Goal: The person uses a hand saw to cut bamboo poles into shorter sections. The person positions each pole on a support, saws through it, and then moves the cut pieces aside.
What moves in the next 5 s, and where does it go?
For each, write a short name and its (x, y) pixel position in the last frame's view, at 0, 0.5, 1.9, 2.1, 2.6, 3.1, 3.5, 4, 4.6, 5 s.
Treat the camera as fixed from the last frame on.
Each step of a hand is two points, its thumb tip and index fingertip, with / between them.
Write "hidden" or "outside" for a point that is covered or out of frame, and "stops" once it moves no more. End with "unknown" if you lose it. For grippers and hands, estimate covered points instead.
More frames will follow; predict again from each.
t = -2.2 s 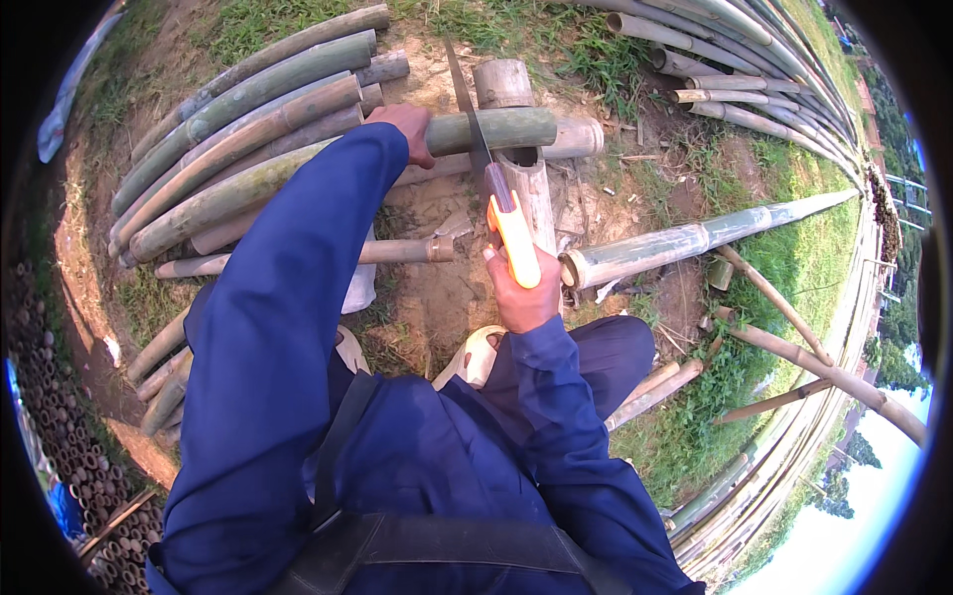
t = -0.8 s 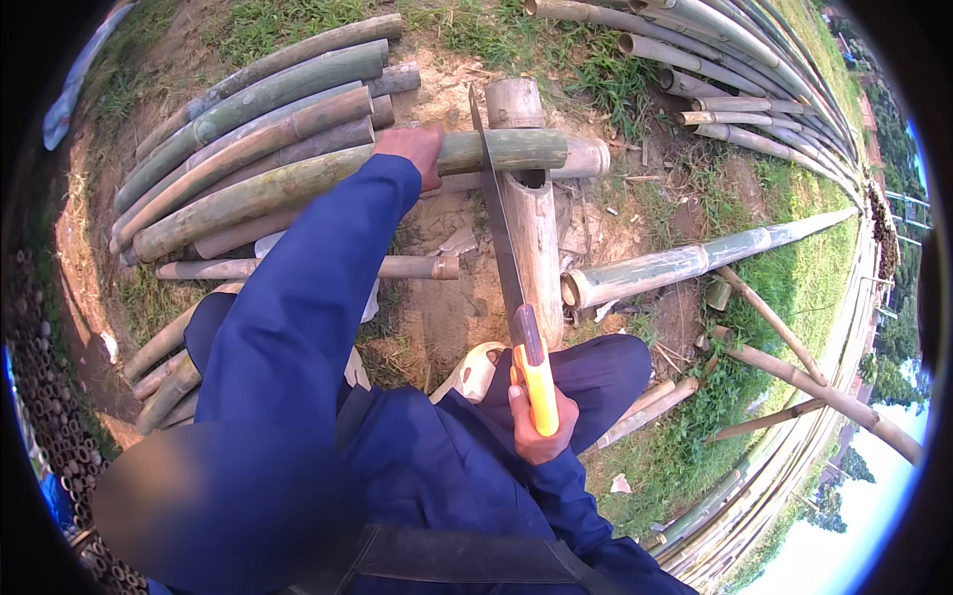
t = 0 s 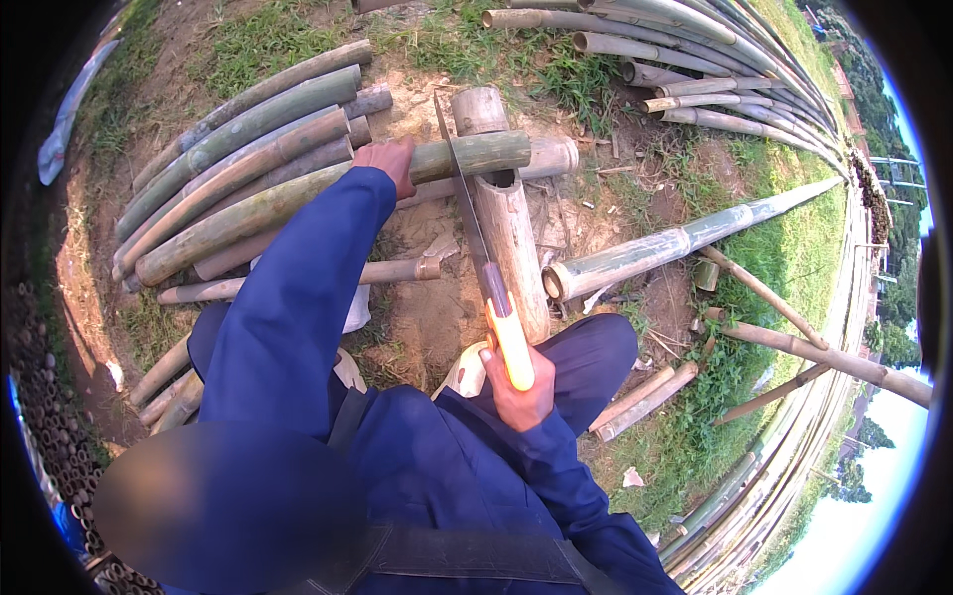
hand saw with orange handle: (485, 265) (481, 239) (487, 249) (484, 279) (490, 261) (516, 295) (624, 334) (592, 313) (552, 291) (511, 245)
mottled green bamboo pole: (301, 195) (295, 215) (300, 213) (309, 228) (300, 224) (309, 222) (304, 218) (302, 221) (266, 240) (309, 218)
left hand: (406, 185)/(400, 151) (398, 178)/(386, 142) (409, 195)/(408, 150) (409, 215)/(413, 174) (407, 210)/(407, 173) (391, 187)/(400, 163) (394, 192)/(403, 164) (398, 212)/(391, 158) (396, 203)/(398, 156) (403, 204)/(401, 159)
right hand: (486, 346)/(491, 343) (494, 321)/(499, 318) (482, 333)/(488, 328) (479, 368)/(484, 361) (499, 345)/(504, 335) (537, 394)/(547, 372) (619, 495)/(628, 479) (599, 449)/(605, 457) (569, 411)/(579, 413) (524, 343)/(533, 344)

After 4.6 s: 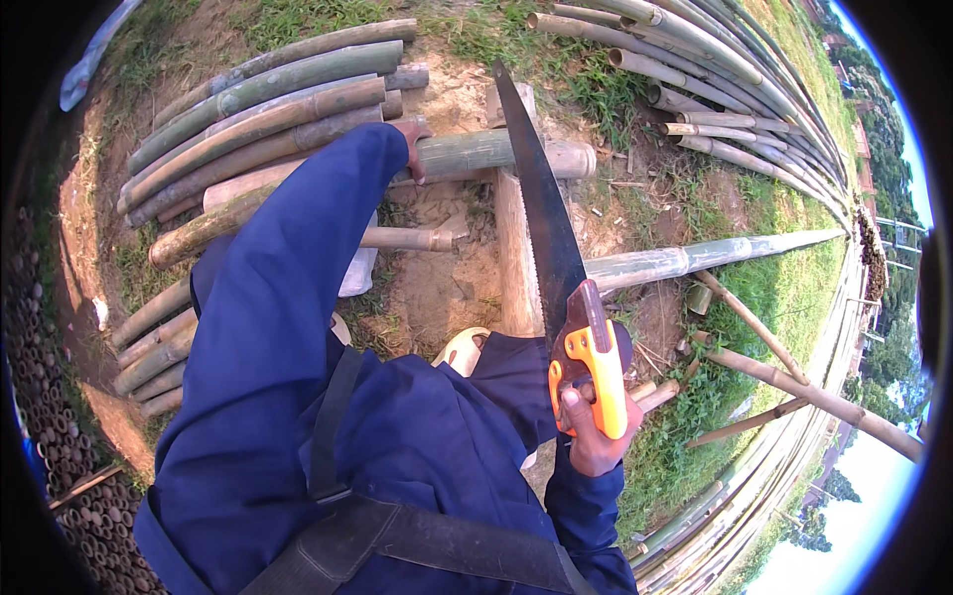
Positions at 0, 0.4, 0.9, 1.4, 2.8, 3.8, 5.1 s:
hand saw with orange handle: (563, 275) (527, 230) (515, 215) (509, 216) (500, 257) (489, 203) (493, 287)
mottled green bamboo pole: (283, 193) (329, 179) stops
right hand: (565, 393)/(574, 396) (527, 324)/(535, 327) (519, 301)/(523, 285) (518, 303)/(521, 286) (501, 347)/(506, 325) (482, 282)/(485, 269) (489, 363)/(493, 348)

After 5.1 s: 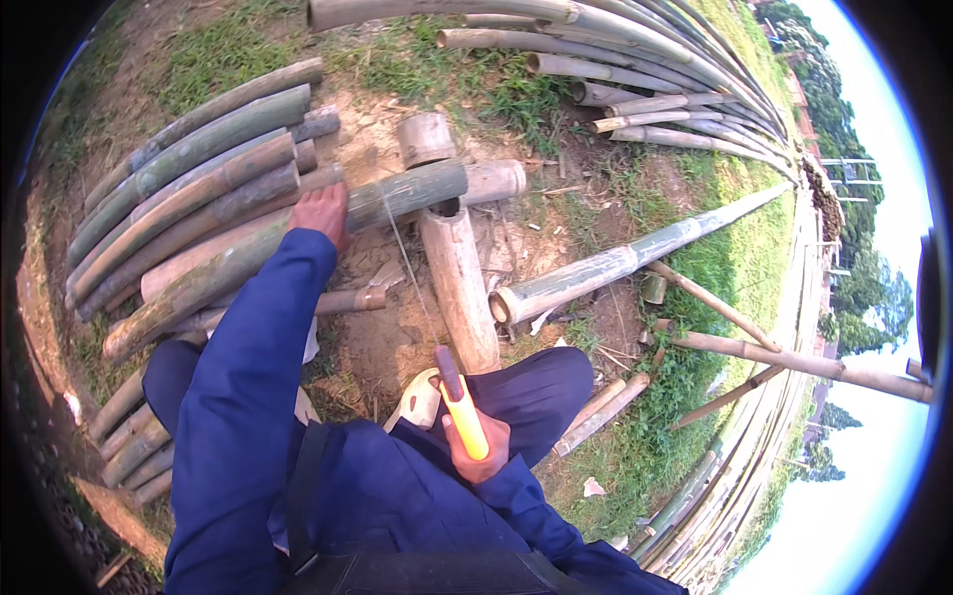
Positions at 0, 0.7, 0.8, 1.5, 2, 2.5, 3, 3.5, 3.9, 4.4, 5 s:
hand saw with orange handle: (438, 339) (410, 257) (429, 308) (457, 332) (434, 292) (410, 247) (420, 255) (440, 318) (425, 297) (436, 315) (443, 313)
left hand: (345, 232)/(338, 197) (343, 219)/(339, 188) (344, 231)/(340, 200) (350, 230)/(340, 198) (347, 227)/(342, 196) (343, 208)/(343, 200) (343, 207)/(346, 198) (337, 213)/(339, 203) stops
right hand: (449, 416)/(450, 401) (424, 339)/(430, 339) (443, 386)/(446, 380) (478, 422)/(481, 413) (447, 391)/(449, 375) (424, 329)/(430, 329) (435, 344)/(440, 344) (454, 405)/(455, 387) (440, 384)/(441, 375) (452, 393)/(453, 385) (462, 401)/(460, 383)

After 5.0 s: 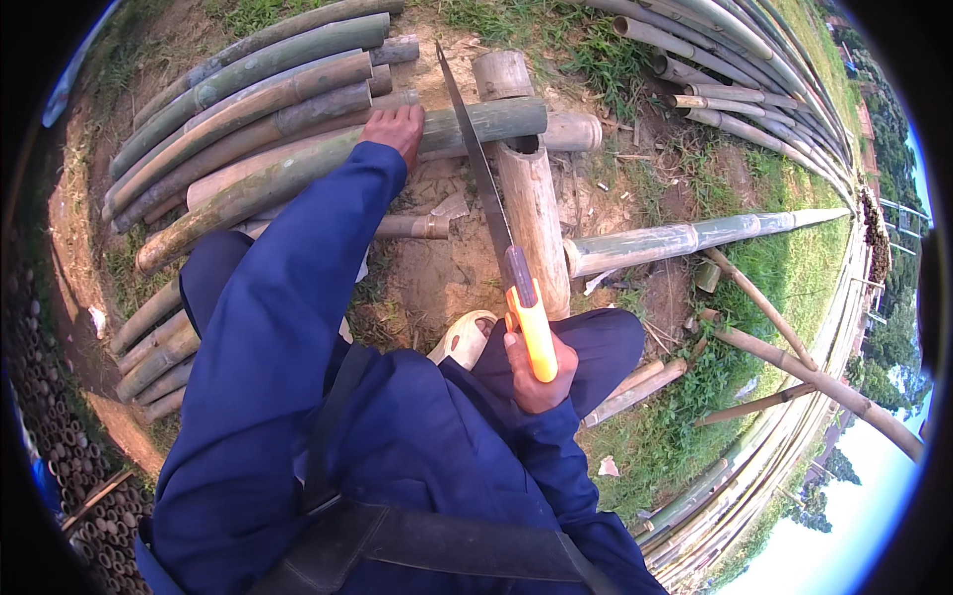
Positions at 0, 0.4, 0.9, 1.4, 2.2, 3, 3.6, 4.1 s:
hand saw with orange handle: (506, 245) (620, 248) (627, 247) (619, 265) (516, 242) (471, 143) (469, 164) (478, 230)
left hand: (406, 140)/(408, 123) (409, 157)/(411, 123) (412, 158)/(410, 124) (421, 156)/(421, 123) (422, 164)/(416, 123) (416, 149)/(415, 118) (411, 141)/(414, 127) (410, 135)/(414, 126)
right hand: (511, 339)/(512, 321) (583, 353)/(584, 359) (590, 349)/(589, 362) (584, 361)/(580, 368) (526, 343)/(528, 322) (477, 223)/(485, 226) (482, 262)/(488, 263) (500, 340)/(505, 321)

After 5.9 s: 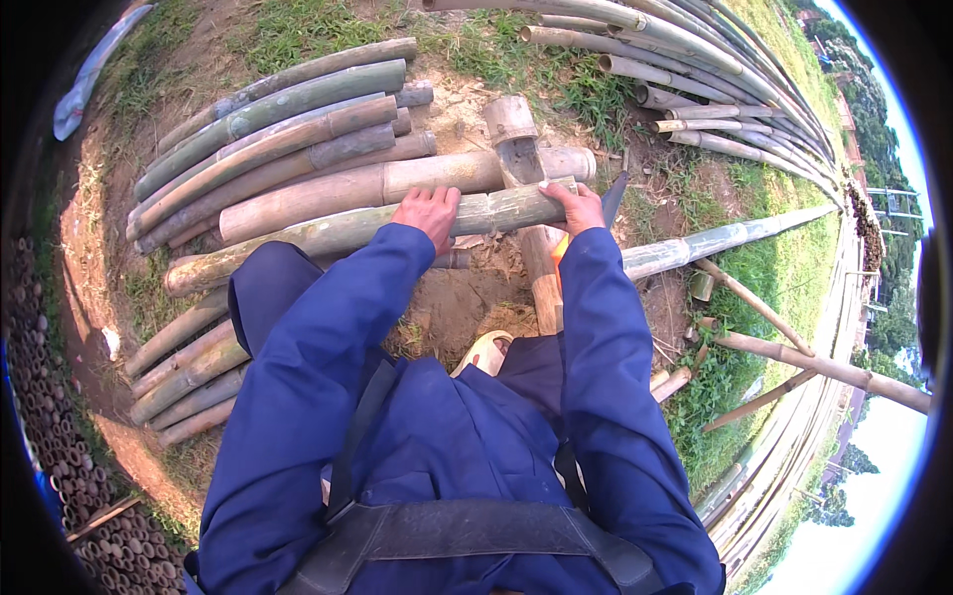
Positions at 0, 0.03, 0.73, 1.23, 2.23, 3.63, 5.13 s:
mottled green bamboo pole: (354, 229) (352, 226) (307, 239) (347, 219) (402, 201) (176, 348) (205, 370)
short green bamboo offcut: hidden hidden (557, 161) (659, 237) (620, 447) stops
left hand: (445, 236)/(445, 203) (445, 233)/(445, 200) (444, 222)/(447, 192) (436, 204)/(434, 168) (418, 190)/(413, 139) (271, 303)/(258, 259) (397, 228)/(400, 208)
right hand: (543, 183)/(552, 180) (543, 179)/(555, 176) (517, 172)/(565, 150) (661, 231)/(688, 243) (658, 430)/(652, 457) (697, 270)/(733, 275) (597, 277)/(612, 275)

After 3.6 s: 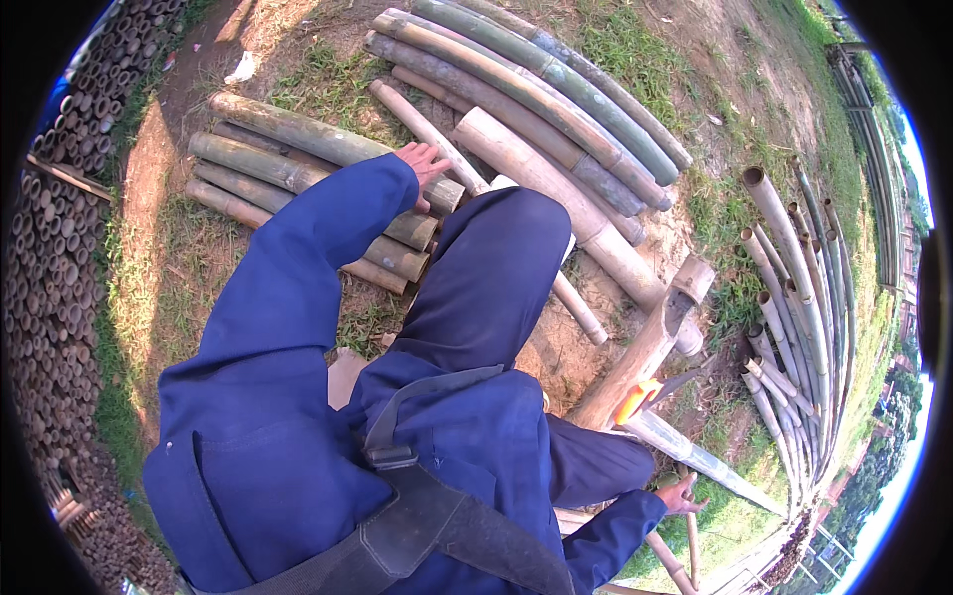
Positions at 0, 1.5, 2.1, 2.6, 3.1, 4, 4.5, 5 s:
mottled green bamboo pole: (335, 146) (418, 220) (418, 220) (418, 220) (418, 220) hidden hidden hidden
left hand: (423, 203)/(451, 164) (576, 270)/(588, 258) (585, 268)/(590, 263) (574, 286)/(577, 268) (574, 290)/(579, 272) (664, 273)/(671, 262) (798, 246)/(804, 235) (793, 235)/(796, 215)
right hand: (693, 474)/(708, 495) (643, 424)/(646, 430) (640, 428)/(643, 434) (641, 426)/(645, 432) (640, 426)/(646, 432) (670, 320)/(680, 332) (662, 316)/(656, 330) (651, 307)/(647, 324)

